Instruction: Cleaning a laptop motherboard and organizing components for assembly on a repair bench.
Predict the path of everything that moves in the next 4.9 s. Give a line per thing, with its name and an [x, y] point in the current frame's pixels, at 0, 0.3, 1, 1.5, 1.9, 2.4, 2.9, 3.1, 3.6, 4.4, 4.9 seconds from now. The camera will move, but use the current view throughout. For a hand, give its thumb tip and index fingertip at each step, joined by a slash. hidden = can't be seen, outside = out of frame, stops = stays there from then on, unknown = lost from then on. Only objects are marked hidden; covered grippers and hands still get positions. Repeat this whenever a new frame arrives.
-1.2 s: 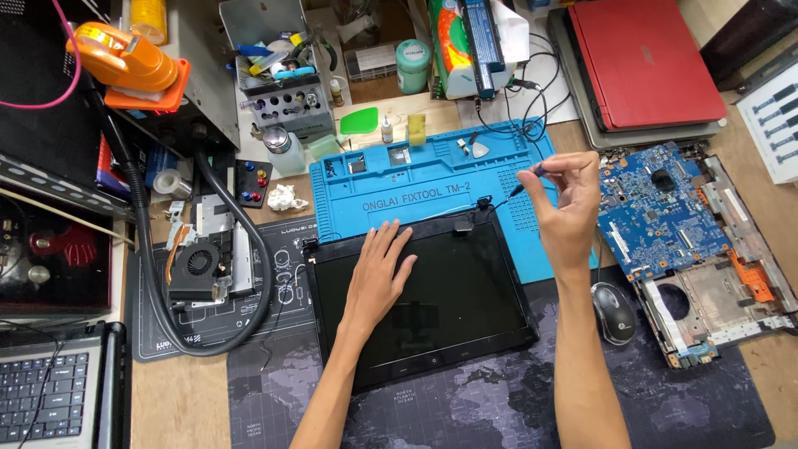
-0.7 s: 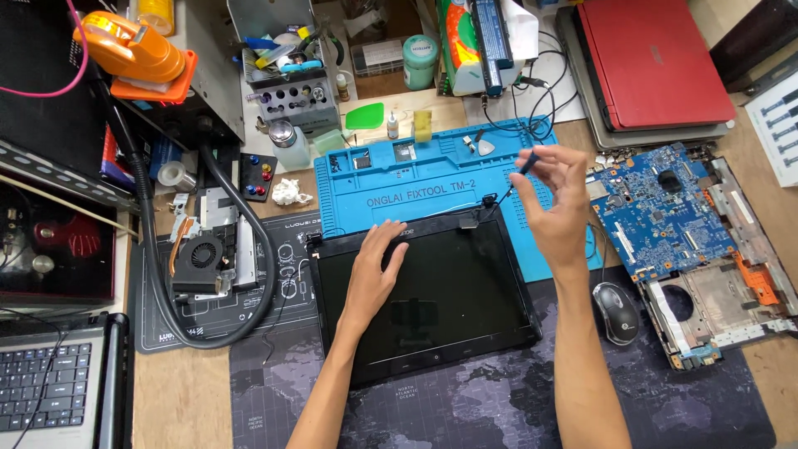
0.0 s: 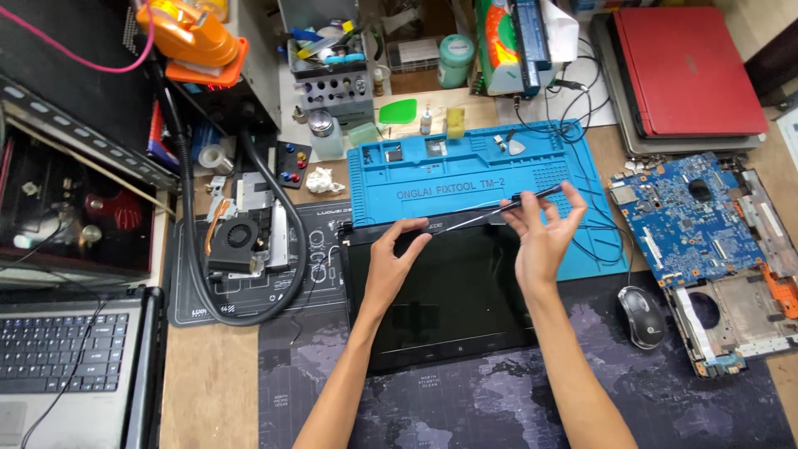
black-handled precision screwdriver: [504, 208] [488, 218] [486, 222] [487, 223] [488, 223] [488, 223] [484, 228] [466, 214] [319, 132] [317, 70] [319, 73]
left hand: [428, 235]/[429, 222] [417, 242]/[423, 242] [366, 178]/[369, 178] [372, 173]/[375, 173] [380, 174]/[382, 175] [379, 169]/[380, 173] [344, 231]/[344, 218] [349, 237]/[344, 218] [342, 238]/[340, 217] stops
right hand: [529, 194]/[565, 185] [512, 205]/[545, 200] [508, 211]/[543, 206] [508, 211]/[543, 205] [508, 211]/[542, 205] [510, 211]/[545, 206] [507, 214]/[540, 207] [485, 201]/[521, 192] [318, 131]/[322, 129] [341, 123]/[317, 90] [325, 100]/[323, 103]

